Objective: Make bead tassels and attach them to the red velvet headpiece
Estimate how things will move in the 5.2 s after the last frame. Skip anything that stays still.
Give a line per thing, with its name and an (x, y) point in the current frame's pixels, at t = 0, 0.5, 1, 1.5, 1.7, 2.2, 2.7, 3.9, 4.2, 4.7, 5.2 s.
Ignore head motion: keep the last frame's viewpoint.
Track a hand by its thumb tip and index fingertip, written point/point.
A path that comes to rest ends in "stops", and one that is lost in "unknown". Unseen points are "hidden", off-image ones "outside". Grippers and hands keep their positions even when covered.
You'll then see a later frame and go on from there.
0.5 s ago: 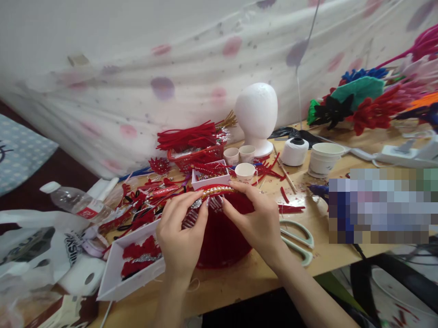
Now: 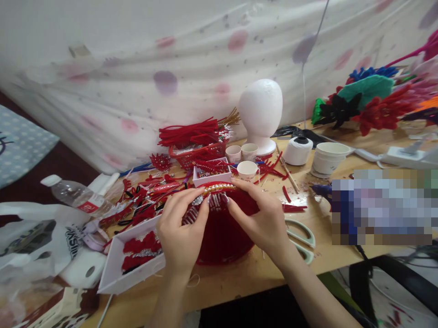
red velvet headpiece with bead tassels: (220, 225) (222, 222) (224, 209) (224, 209) (224, 209) (218, 213) stops
left hand: (202, 197)/(206, 191) (201, 197)/(199, 183) (234, 237)/(240, 244) unknown
right hand: (230, 197)/(229, 182) (261, 187)/(262, 182) (233, 226)/(249, 225) (279, 183)/(272, 176) (241, 184)/(242, 160) (224, 180)/(221, 167) (225, 184)/(218, 173) stops

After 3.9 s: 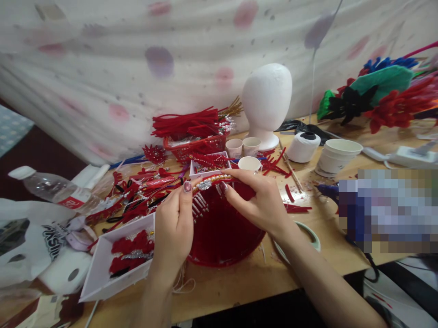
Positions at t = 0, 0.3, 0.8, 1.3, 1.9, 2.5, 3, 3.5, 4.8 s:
red velvet headpiece with bead tassels: (223, 221) (224, 222) (224, 225) (223, 223) (221, 225) (212, 229) (211, 230) (212, 231) (212, 240)
left hand: (190, 184)/(203, 179) (192, 183)/(204, 179) (188, 186)/(202, 181) (189, 186)/(203, 183) (201, 218)/(205, 201) (218, 196)/(219, 194) (221, 195)/(222, 194) (227, 197)/(224, 198) (227, 199)/(226, 201)
right hand: (226, 187)/(219, 174) (229, 186)/(220, 174) (226, 189)/(220, 174) (227, 188)/(220, 174) (228, 190)/(217, 177) (234, 190)/(216, 177) (234, 189)/(217, 179) (240, 184)/(219, 177) (236, 186)/(221, 180)

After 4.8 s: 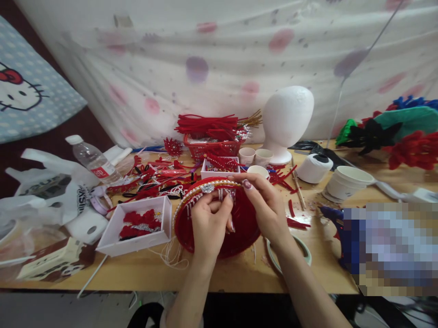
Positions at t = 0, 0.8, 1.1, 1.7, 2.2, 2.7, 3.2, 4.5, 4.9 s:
left hand: (233, 194)/(231, 197) (228, 214)/(226, 202) (228, 208)/(227, 195) (227, 196)/(228, 191) (227, 200)/(230, 192) (226, 198)/(225, 191) (222, 202)/(223, 194) (222, 197)/(221, 190) (224, 193)/(225, 191)
right hand: (243, 184)/(231, 177) (236, 190)/(229, 180) (237, 194)/(226, 181) (239, 194)/(225, 182) (239, 190)/(225, 182) (238, 191)/(223, 182) stops

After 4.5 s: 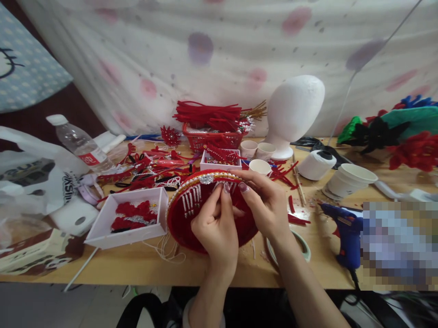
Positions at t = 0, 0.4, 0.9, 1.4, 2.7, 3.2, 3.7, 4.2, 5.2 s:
red velvet headpiece with bead tassels: (213, 211) (212, 211) (213, 211) (214, 212) (214, 211) (214, 212) (212, 212) (212, 214) (221, 199)
left hand: (226, 191)/(224, 183) (228, 186)/(229, 184) (230, 191)/(231, 186) (236, 192)/(236, 186) (232, 190)/(232, 186) (232, 190)/(230, 186) (224, 199)/(222, 193) (222, 187)/(218, 186) (234, 231)/(232, 234)
right hand: (240, 185)/(229, 174) (240, 185)/(229, 174) (241, 184)/(230, 175) (243, 185)/(233, 177) (237, 184)/(232, 176) (238, 185)/(232, 175) (246, 182)/(228, 172) (246, 182)/(223, 172) (228, 226)/(232, 178)

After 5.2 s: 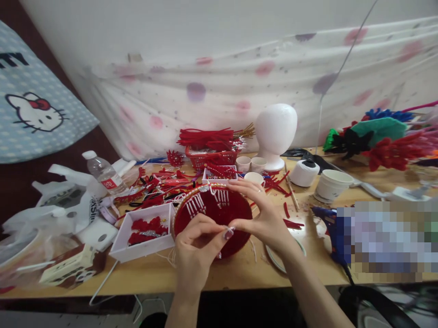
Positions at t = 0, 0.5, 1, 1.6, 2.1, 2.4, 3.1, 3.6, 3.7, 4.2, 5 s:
red velvet headpiece with bead tassels: (213, 220) (213, 220) (213, 220) (224, 218) (231, 231) stops
left hand: (229, 226)/(228, 230) (239, 245)/(236, 248) (209, 249)/(208, 257) (173, 187)/(175, 182) (209, 194)/(216, 188) (209, 190)/(218, 184) (214, 190)/(217, 182) (213, 185)/(217, 187) (206, 178)/(210, 182) (212, 187)/(218, 184) (217, 186)/(218, 186)
right hand: (224, 224)/(225, 188) (231, 244)/(233, 178) (256, 185)/(254, 172) (236, 184)/(228, 179) (234, 190)/(228, 190) (235, 189)/(229, 192) (227, 188)/(213, 181) (230, 187)/(215, 184) (230, 187)/(215, 184) (230, 190)/(214, 183) (229, 191)/(217, 181)

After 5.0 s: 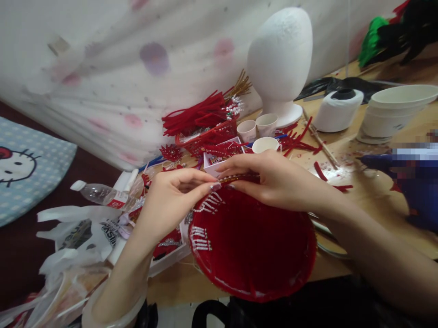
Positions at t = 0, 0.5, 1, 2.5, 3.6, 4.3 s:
left hand: (214, 183)/(216, 181) (214, 188)/(218, 184) (211, 183)/(217, 181) (194, 204)/(195, 200) unknown
right hand: (233, 183)/(212, 175) (232, 185)/(209, 184) (234, 183)/(211, 181) (244, 184)/(215, 178) unknown

